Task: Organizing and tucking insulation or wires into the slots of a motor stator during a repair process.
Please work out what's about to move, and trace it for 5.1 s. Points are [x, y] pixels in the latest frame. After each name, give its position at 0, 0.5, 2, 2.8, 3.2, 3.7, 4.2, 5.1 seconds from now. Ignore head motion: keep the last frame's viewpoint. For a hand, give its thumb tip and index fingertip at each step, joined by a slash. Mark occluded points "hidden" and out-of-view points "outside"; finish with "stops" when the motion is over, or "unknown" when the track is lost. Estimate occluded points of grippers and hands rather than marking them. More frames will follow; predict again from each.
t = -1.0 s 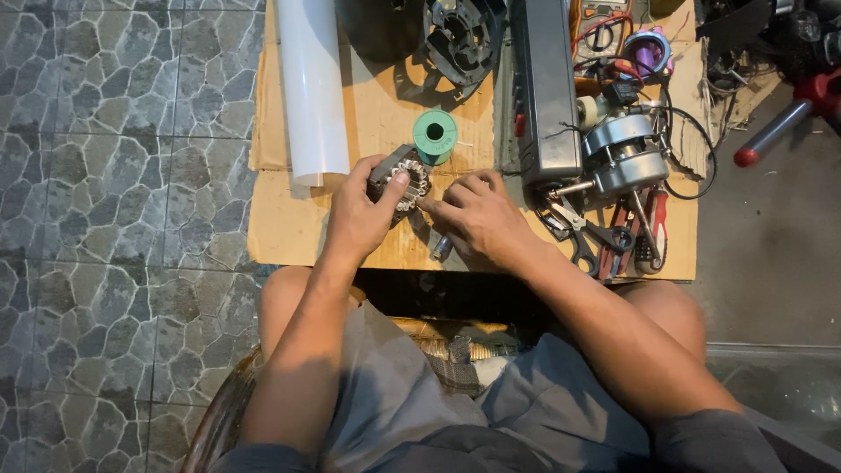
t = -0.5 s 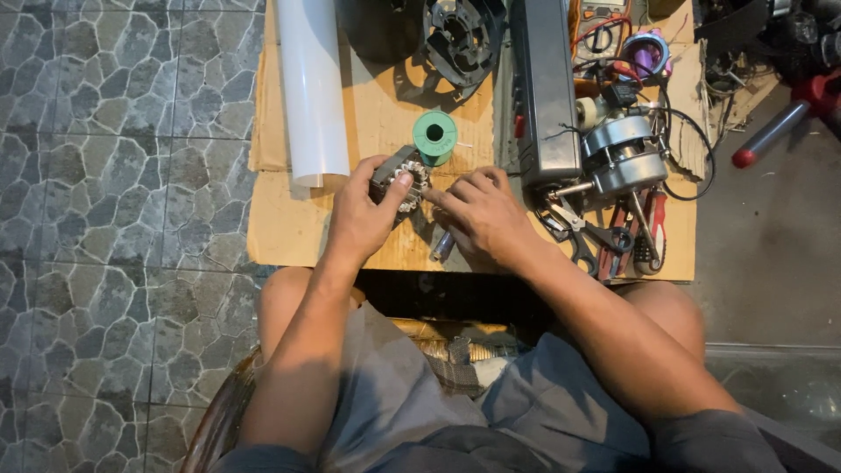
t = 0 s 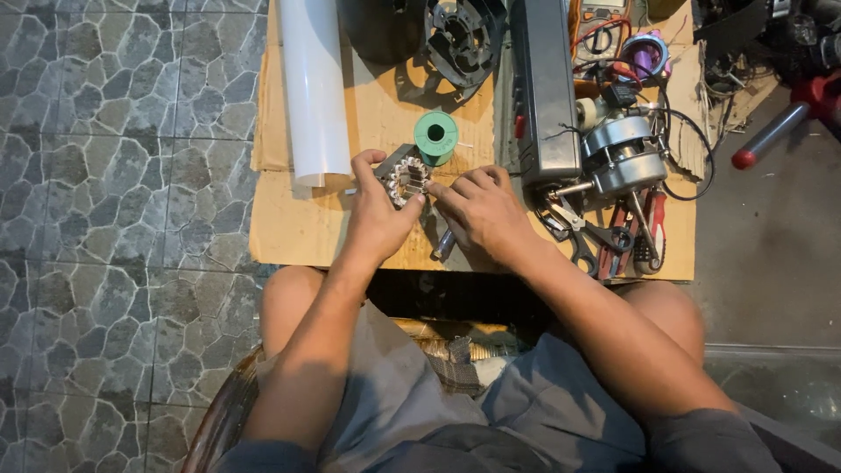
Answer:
motor stator with white slot insulation: [403, 177] [404, 175] [416, 174] [436, 189] [442, 195] [439, 195] [431, 192] [425, 194]
small screwdriver with translucent handle: [448, 239] [448, 239] [448, 239] [448, 239] [448, 239] [448, 239] [448, 239] [459, 222]
left hand: [421, 198]/[383, 158] [424, 192]/[382, 160] [426, 196]/[400, 155] [427, 233]/[418, 173] [425, 194]/[426, 182] [420, 190]/[426, 183] [416, 182]/[420, 180] [421, 172]/[416, 198]
right hand: [442, 206]/[434, 190] [446, 213]/[433, 192] [446, 212]/[434, 190] [432, 217]/[452, 159] [441, 226]/[456, 168] [435, 226]/[450, 170] [426, 219]/[439, 164] [411, 221]/[431, 163]

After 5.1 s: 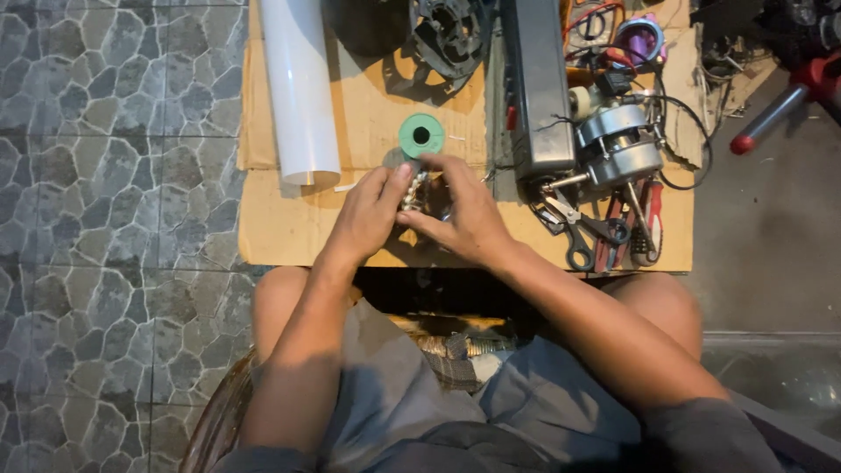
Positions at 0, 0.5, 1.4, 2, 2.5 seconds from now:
small screwdriver with translucent handle: [447, 217] [456, 208] [449, 200] [444, 202] [439, 201]
left hand: [408, 169]/[405, 194] [407, 158]/[407, 193] [399, 151]/[408, 165] [401, 152]/[409, 168] [399, 160]/[400, 194]
right hand: [400, 218]/[419, 159] [439, 223]/[452, 213] [459, 220]/[448, 195] [456, 218]/[442, 195] [450, 218]/[438, 187]

